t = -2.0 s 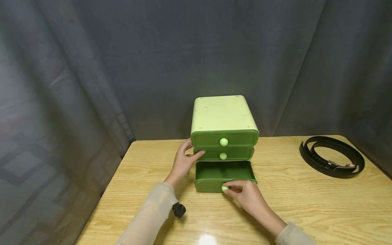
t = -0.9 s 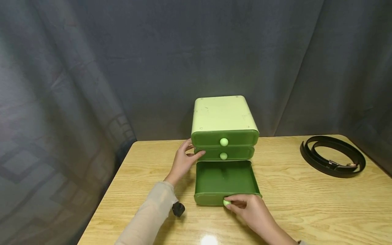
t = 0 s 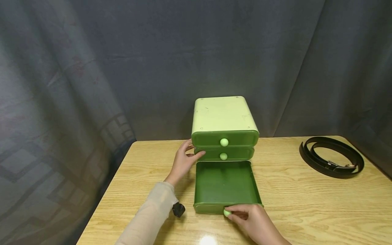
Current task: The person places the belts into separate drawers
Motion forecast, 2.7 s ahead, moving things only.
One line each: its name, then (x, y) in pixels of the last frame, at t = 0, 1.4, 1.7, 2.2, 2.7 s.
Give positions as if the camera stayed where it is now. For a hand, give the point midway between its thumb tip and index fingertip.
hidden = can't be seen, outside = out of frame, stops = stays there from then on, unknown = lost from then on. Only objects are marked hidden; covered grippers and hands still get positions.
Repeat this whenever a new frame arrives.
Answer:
right hand: (227, 216) (253, 209) (269, 202) (293, 194) (313, 186)

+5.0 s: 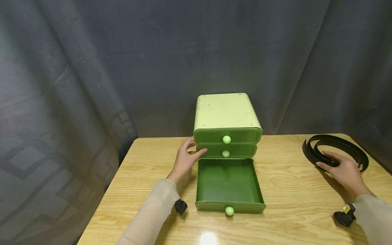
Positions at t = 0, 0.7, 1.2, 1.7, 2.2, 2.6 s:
coiled black belt: (335, 154) (335, 154) (335, 152) (334, 153) (323, 156) (314, 160)
right hand: (326, 157) (325, 162) (332, 158) (338, 159) (331, 162) (321, 168)

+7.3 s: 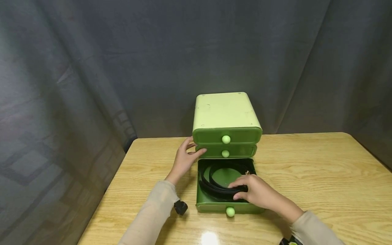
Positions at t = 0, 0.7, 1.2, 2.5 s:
right hand: (233, 196) (233, 202) (231, 192) (238, 223)

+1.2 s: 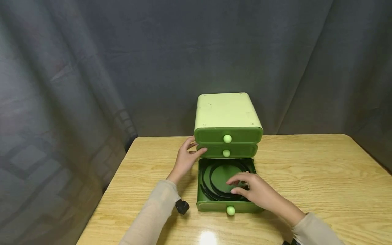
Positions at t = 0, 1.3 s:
right hand: (232, 191) (238, 222)

